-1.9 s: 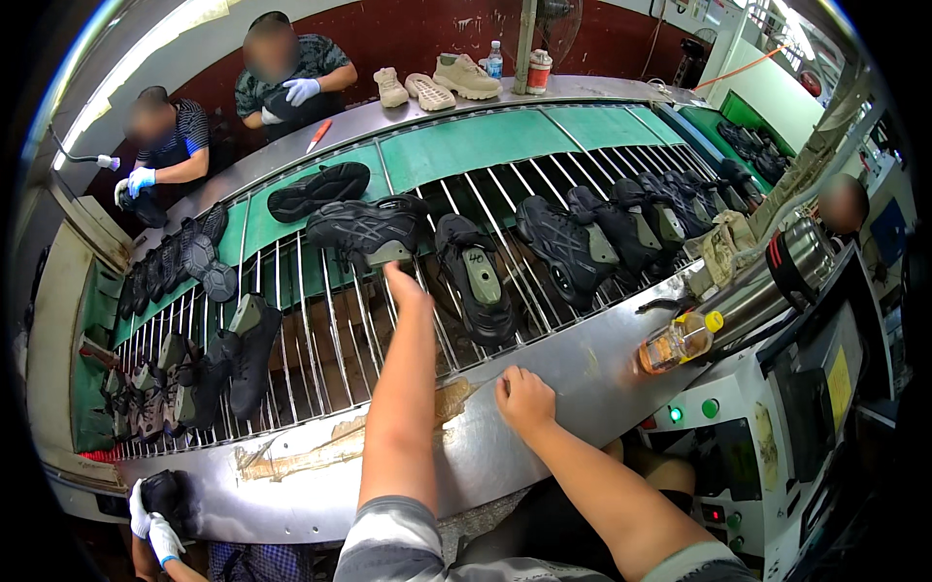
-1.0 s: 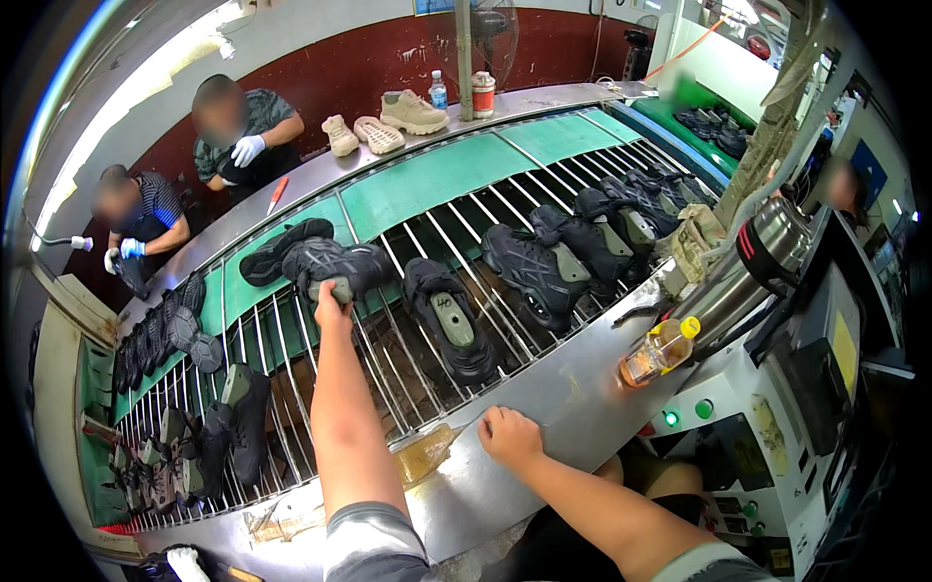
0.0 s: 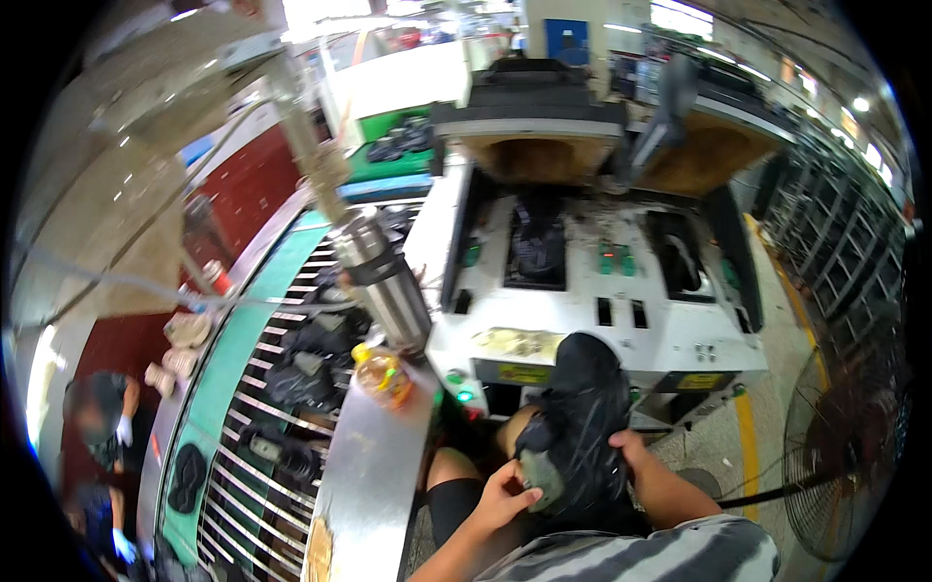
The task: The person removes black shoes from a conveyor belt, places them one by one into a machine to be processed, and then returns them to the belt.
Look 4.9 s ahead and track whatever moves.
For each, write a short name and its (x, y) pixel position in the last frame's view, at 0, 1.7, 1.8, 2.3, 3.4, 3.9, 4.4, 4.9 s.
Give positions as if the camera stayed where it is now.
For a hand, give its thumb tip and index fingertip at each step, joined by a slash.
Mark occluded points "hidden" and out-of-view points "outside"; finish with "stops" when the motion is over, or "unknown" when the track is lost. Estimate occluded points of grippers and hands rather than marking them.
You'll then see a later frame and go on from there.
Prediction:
black shoe on a green last: (580, 429) (698, 256) (698, 256) hidden hidden hidden hidden hidden
black shoe on a green last: (537, 240) (537, 240) (537, 240) (544, 231) (305, 516) (266, 485) (259, 470) (245, 461)
left hand: (535, 493)/(526, 486) (477, 459)/(479, 458) (450, 467)/(451, 465) (382, 569)/(387, 574) (329, 530)/(304, 535) (291, 490)/(268, 498) stops
right hand: (607, 440)/(590, 416) (593, 417)/(593, 405) (579, 395)/(578, 381) (525, 226)/(567, 208) (354, 528)/(337, 511) (407, 487)/(400, 479) (244, 511)/(249, 498) (226, 469)/(241, 469)

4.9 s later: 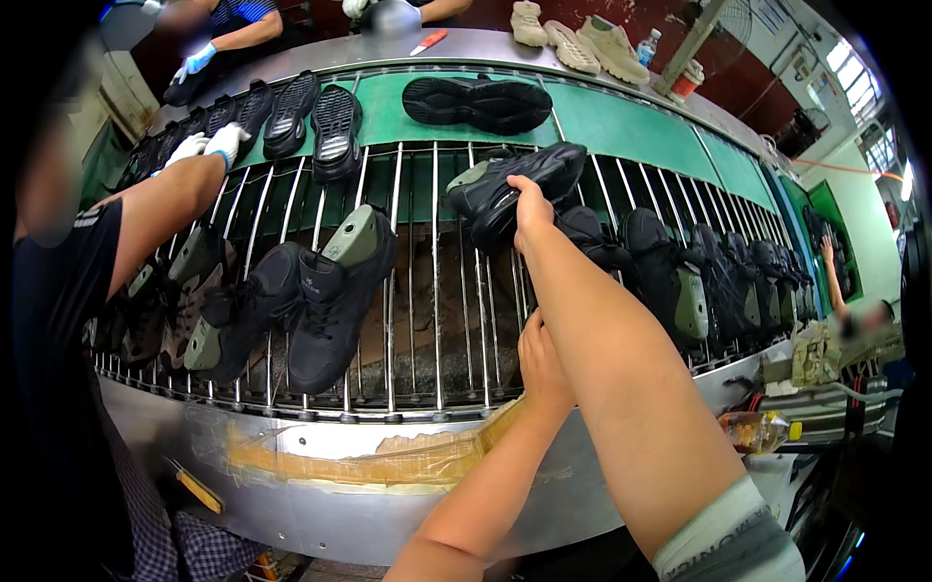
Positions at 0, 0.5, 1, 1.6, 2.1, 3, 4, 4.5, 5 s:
black shoe on a green last: hidden hidden hidden hidden hidden outside hidden (701, 564) (421, 469)
black shoe on a green last: (585, 240) (605, 270) (632, 312) (637, 330) stops
black shoe on a green last: (517, 189) (574, 356) (784, 580) (818, 498) (826, 522) hidden hidden hidden hidden
left hand: (592, 342)/(556, 311) (575, 342)/(545, 318) (598, 321)/(569, 318) (588, 417)/(589, 417) (697, 467)/(689, 449) (593, 476)/(593, 476) (646, 535)/(645, 522) outside/(644, 565) (419, 504)/(388, 472)
right hand: (510, 179)/(511, 197) (614, 352)/(568, 348) outside/(776, 573) (821, 488)/(829, 495) outside outside outside outside outside

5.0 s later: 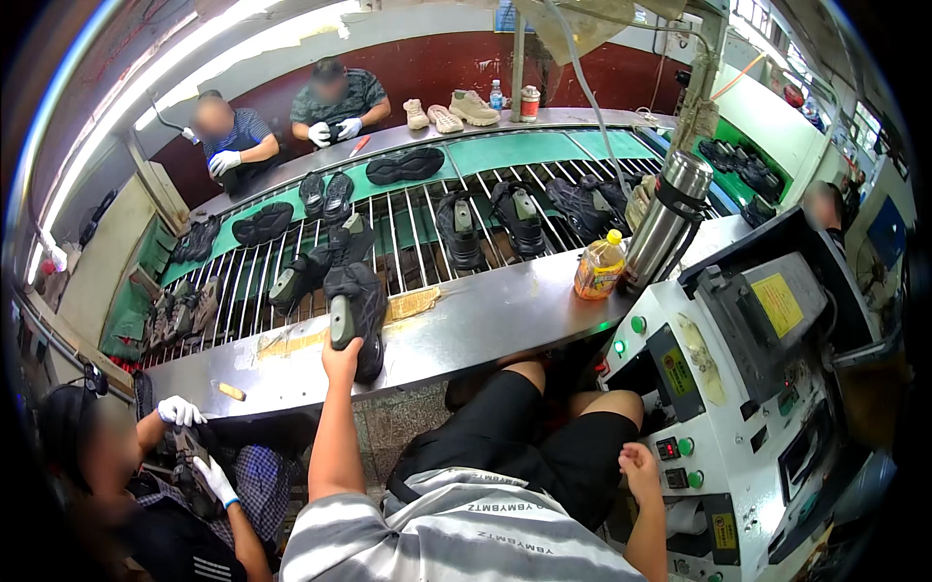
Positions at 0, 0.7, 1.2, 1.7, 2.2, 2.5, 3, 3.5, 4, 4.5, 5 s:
black shoe on a green last: (357, 317) (400, 238) (415, 238) stops
black shoe on a green last: (405, 164) (405, 164) (405, 164) (407, 169) (417, 158) (400, 160) (464, 351) (580, 451) (746, 491) (825, 448) (822, 443)
left hand: (358, 342)/(343, 329) (413, 256)/(390, 248) (400, 180)/(376, 182) (413, 153)/(389, 184) (404, 147)/(414, 158) (396, 142)/(409, 142) (459, 335)/(491, 343) (524, 366)/(563, 381) (619, 449)/(618, 449) (622, 455)/(621, 457) (629, 473)/(628, 471)
right hand: (620, 460)/(622, 450) (532, 284)/(534, 284) (528, 281)/(529, 280) (520, 289)/(522, 286) (520, 283)/(521, 280) (520, 280)/(522, 277) (522, 288)/(511, 292) (654, 463)/(623, 439) (743, 520)/(730, 490) (830, 436)/(850, 441) (786, 512)/(787, 515)

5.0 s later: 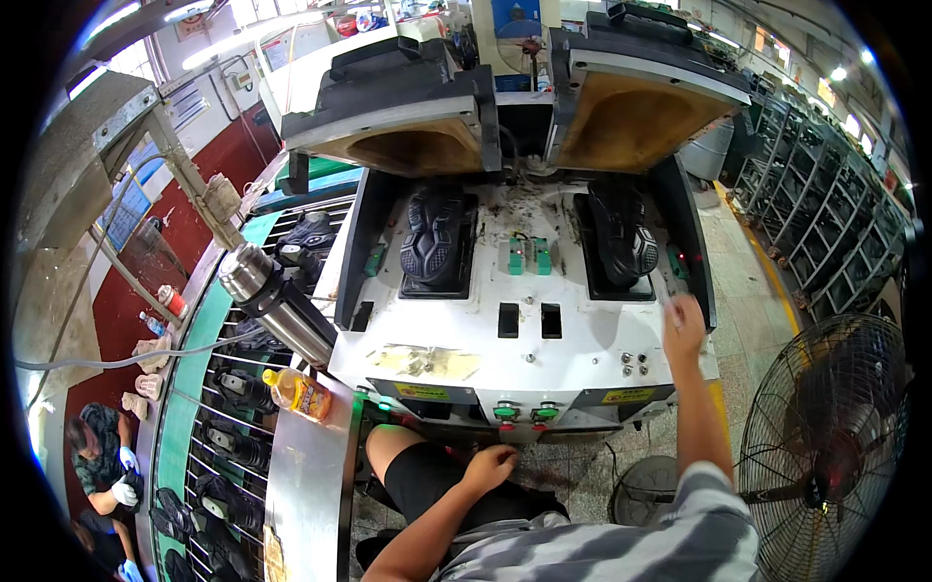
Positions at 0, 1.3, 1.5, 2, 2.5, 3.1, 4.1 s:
black shoe on a green last: (434, 236) (444, 232) (446, 201) (399, 345) outside stops
left hand: (515, 457)/(514, 453) (317, 581)/outside (318, 580)/outside (355, 528)/(335, 511) outside outside (177, 571)/(184, 565)
right hand: (668, 307)/(672, 306) (423, 226)/(461, 196) (429, 232)/(470, 202) (398, 404)/(400, 382) outside/(321, 580) (317, 515)/(316, 508) (318, 521)/(317, 519)

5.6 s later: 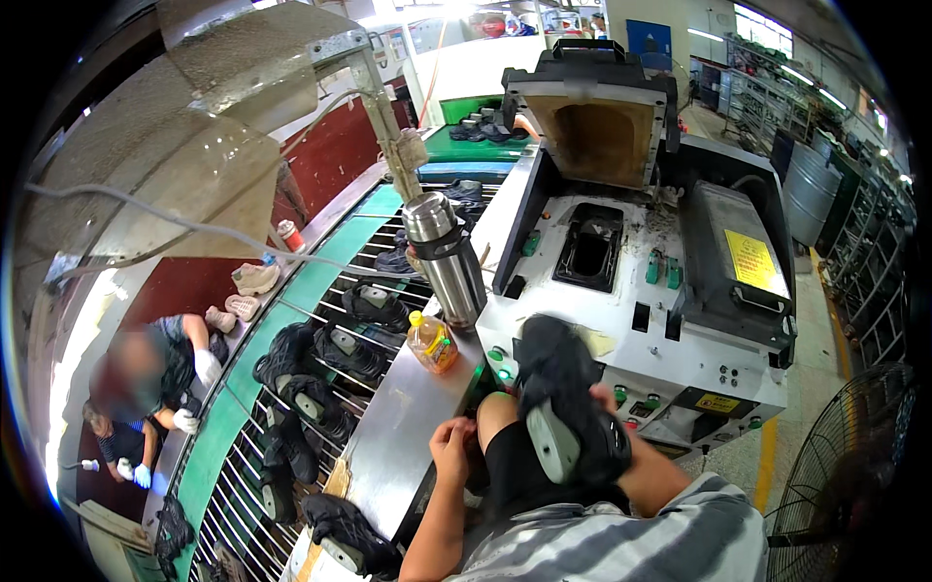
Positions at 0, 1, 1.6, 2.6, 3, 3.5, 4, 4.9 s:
black shoe on a green last: (349, 535) (349, 535) (349, 535) (300, 435) (313, 411) stops
black shoe on a green last: hidden (730, 274) (737, 281) (739, 300) (441, 384) (302, 537) (292, 490) (281, 449)
black shoe on a green last: (568, 403) (594, 236) stops
left hand: (459, 422)/(462, 417) (429, 441)/(425, 438) (448, 443)/(446, 435) (320, 444)/(295, 452) (402, 500)/(355, 467) (333, 543)/(307, 547) (298, 489)/(282, 498) (301, 463)/(279, 468)
right hand: (595, 390)/(546, 392) (598, 278)/(605, 256) (725, 267)/(743, 256) (731, 325)/(742, 322) (484, 424)/(451, 396) outside outside (295, 341)/(302, 334)

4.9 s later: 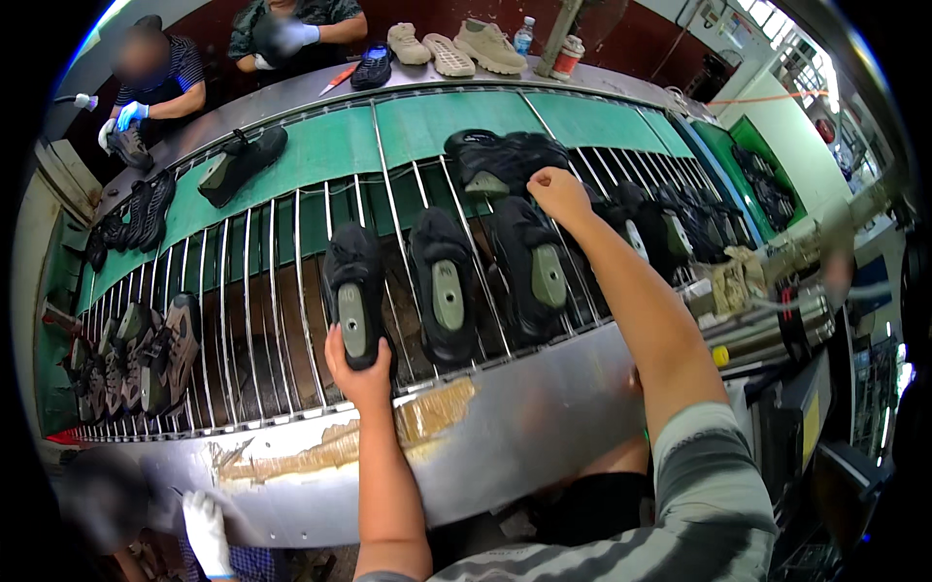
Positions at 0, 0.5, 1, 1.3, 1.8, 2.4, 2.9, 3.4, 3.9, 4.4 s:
black shoe on a green last: (505, 160) (506, 157) (595, 163) (588, 517) (678, 563) outside (795, 515) (788, 521) (788, 521) hidden
left hand: (379, 342)/(339, 326) (382, 352)/(342, 331) (364, 382)/(335, 364) (471, 546)/(550, 484) outside/(673, 570) (645, 531)/(631, 537) (635, 527)/(624, 531) (638, 541)/(629, 538) (671, 537)/(665, 535) (428, 464)/(423, 466)
right hand: (527, 188)/(538, 187) (538, 164)/(545, 165) (676, 132)/(664, 126) (710, 458)/(700, 446) (727, 564)/(745, 526) outside (803, 510)/(815, 508) (765, 554)/(769, 554) outside (790, 403)/(809, 410)

